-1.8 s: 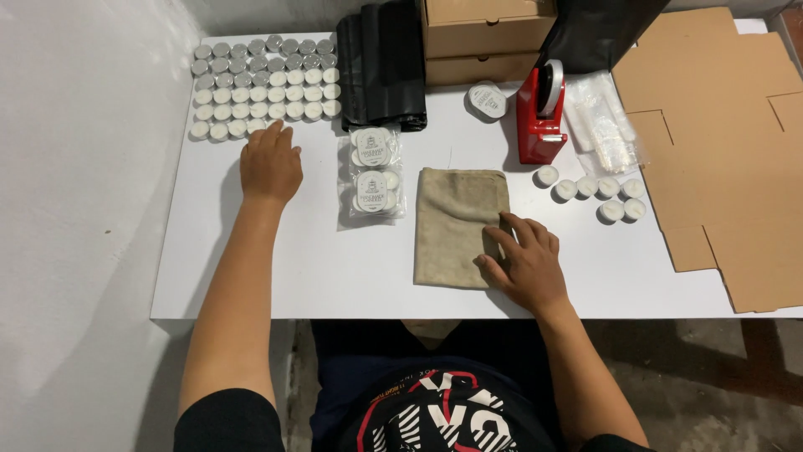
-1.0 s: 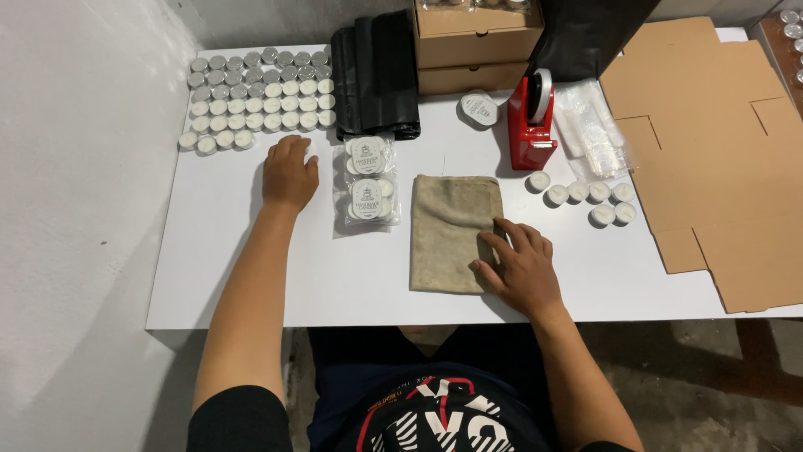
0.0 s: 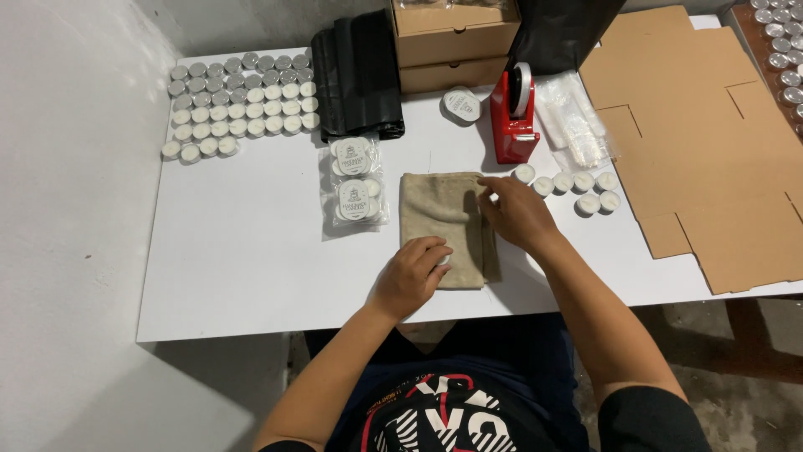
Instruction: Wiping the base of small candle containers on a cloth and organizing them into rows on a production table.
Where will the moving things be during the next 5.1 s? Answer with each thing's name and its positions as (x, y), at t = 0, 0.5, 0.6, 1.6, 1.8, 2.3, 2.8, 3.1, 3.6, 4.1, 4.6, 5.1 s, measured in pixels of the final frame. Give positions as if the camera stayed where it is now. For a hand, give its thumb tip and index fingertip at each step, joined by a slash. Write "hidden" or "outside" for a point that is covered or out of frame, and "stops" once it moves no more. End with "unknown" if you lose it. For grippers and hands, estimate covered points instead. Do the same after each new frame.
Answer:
white tealight candle in metal cup: (444, 260) (444, 262) (444, 262) (443, 262) (443, 262) (442, 262) (443, 263) (444, 262) (439, 247) (442, 224) (447, 211) (438, 230)
left hand: (448, 266)/(448, 252) (447, 269)/(448, 255) (446, 268)/(447, 254) (447, 269)/(447, 254) (446, 268)/(447, 255) (446, 268)/(446, 254) (446, 269)/(446, 254) (447, 270)/(447, 254) (445, 256)/(446, 236) (446, 249)/(429, 199) (461, 256)/(420, 192) (448, 261)/(418, 191)
right hand: (484, 200)/(481, 182) (474, 185)/(476, 179) (470, 185)/(474, 179) (471, 186)/(472, 181) (473, 187)/(473, 181) (475, 178)/(475, 174) (471, 190)/(476, 184) (474, 185)/(477, 181) (460, 192)/(464, 184) (441, 223)/(443, 209) (448, 222)/(447, 199) (433, 245)/(432, 222)

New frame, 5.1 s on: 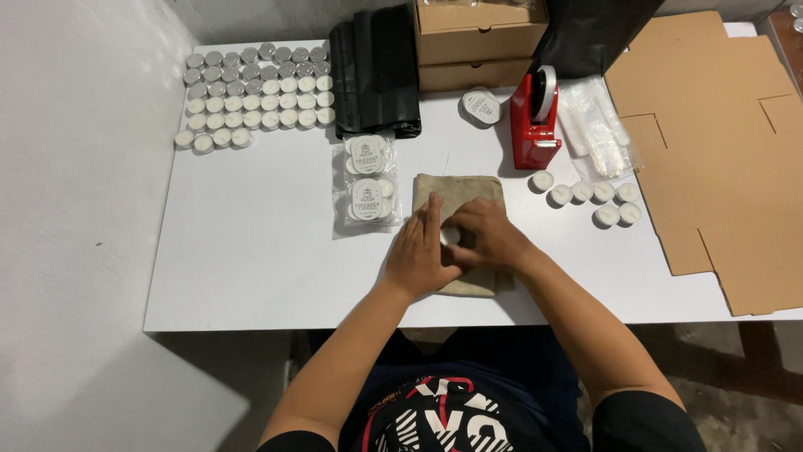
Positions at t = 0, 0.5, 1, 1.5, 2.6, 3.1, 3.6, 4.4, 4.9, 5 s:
white tealight candle in metal cup: (450, 235) (449, 225) (464, 202) (459, 206) (462, 201) (473, 197) (520, 179) (503, 189) (474, 202) (463, 214)
left hand: (460, 268)/(433, 194) (471, 274)/(432, 191) (475, 275)/(432, 191) (476, 275)/(432, 191) (473, 275)/(431, 191) (471, 277)/(430, 194) (475, 276)/(448, 203) (478, 277)/(445, 207) (477, 283)/(436, 201) (470, 283)/(433, 197)
right hand: (445, 250)/(445, 225) (448, 239)/(447, 216) (460, 214)/(463, 192) (455, 218)/(458, 194) (457, 213)/(464, 191) (468, 209)/(473, 186) (518, 184)/(518, 167) (490, 189)/(495, 187) (476, 213)/(465, 188) (461, 228)/(455, 201)

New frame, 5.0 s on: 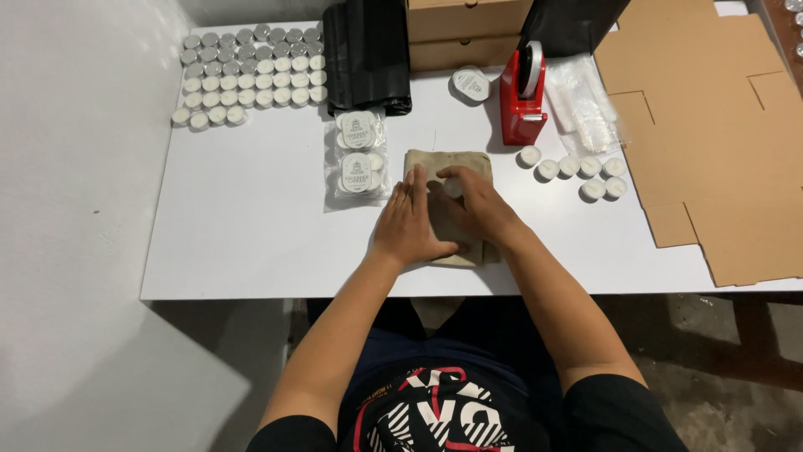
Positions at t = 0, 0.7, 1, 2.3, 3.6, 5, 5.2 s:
white tealight candle in metal cup: (452, 187) (437, 206) (448, 180) (447, 188) (443, 205) (459, 175) (445, 202)
left hand: (458, 253)/(421, 168) (460, 253)/(418, 165) (467, 254)/(419, 164) (468, 256)/(424, 167) (449, 266)/(435, 251) (446, 253)/(425, 210) (446, 253)/(425, 210)
right hand: (450, 201)/(443, 173) (432, 220)/(432, 198) (443, 190)/(445, 170) (441, 199)/(443, 179) (439, 217)/(437, 196) (454, 187)/(455, 167) (443, 214)/(440, 192)

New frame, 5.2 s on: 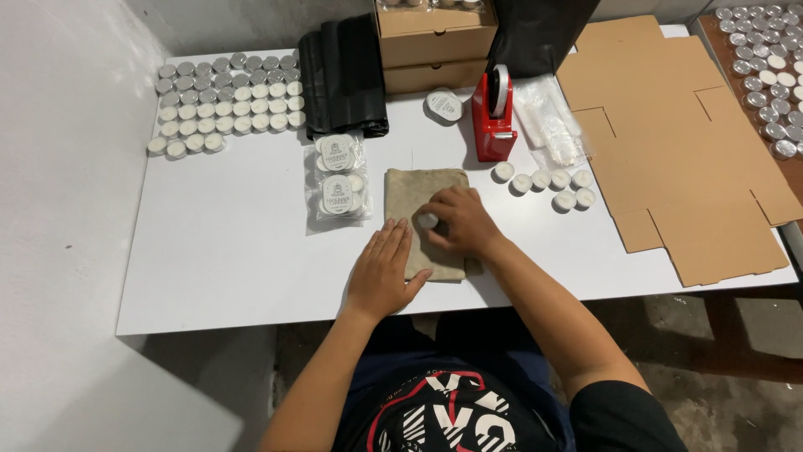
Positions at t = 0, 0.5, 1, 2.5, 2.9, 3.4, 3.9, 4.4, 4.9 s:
white tealight candle in metal cup: (428, 221) (445, 194) (426, 227) (428, 220) (427, 222) (430, 221) (443, 195) (427, 220) (430, 212)
right hand: (426, 233)/(422, 212) (443, 209)/(439, 187) (423, 237)/(417, 218) (423, 232)/(419, 212) (424, 234)/(420, 214) (431, 234)/(424, 214) (440, 207)/(439, 188) (423, 229)/(420, 211) (430, 224)/(428, 201)

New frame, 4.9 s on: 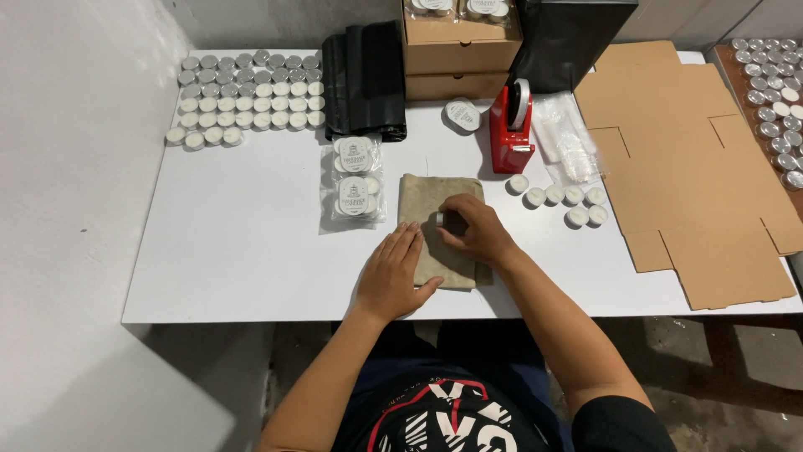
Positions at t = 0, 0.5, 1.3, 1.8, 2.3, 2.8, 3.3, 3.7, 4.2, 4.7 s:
white tealight candle in metal cup: (442, 218) (446, 215) (445, 212) (446, 212) (448, 213) (440, 228) (441, 223) (446, 217) (456, 201) (435, 228)
right hand: (440, 230)/(440, 207) (447, 212)/(442, 198) (440, 225)/(442, 199) (442, 222)/(443, 200) (443, 223)/(442, 201) (437, 238)/(439, 218) (439, 232)/(441, 214) (443, 229)/(446, 209) (451, 212)/(455, 194) (433, 237)/(433, 219)

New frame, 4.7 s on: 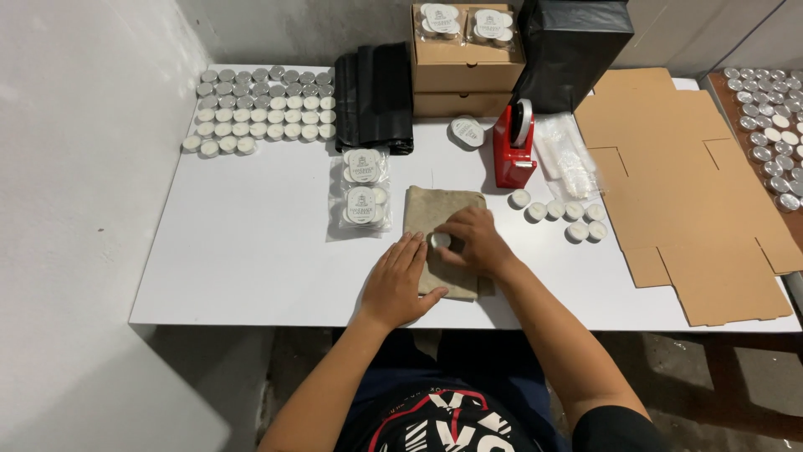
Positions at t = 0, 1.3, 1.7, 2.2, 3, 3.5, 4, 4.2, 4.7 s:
white tealight candle in metal cup: (439, 240) (459, 213) (457, 204) (447, 202) (442, 191) (424, 209) (414, 247) (451, 201) (452, 229)
left hand: (446, 292)/(424, 245) (443, 292)/(433, 275) (442, 293)/(432, 289) stops
right hand: (437, 249)/(438, 231) (455, 224)/(457, 206) (455, 213)/(456, 198) (446, 216)/(444, 196) (440, 202)/(440, 184) (423, 216)/(420, 200) (417, 259)/(408, 240) (447, 212)/(449, 195) (449, 242)/(449, 221)

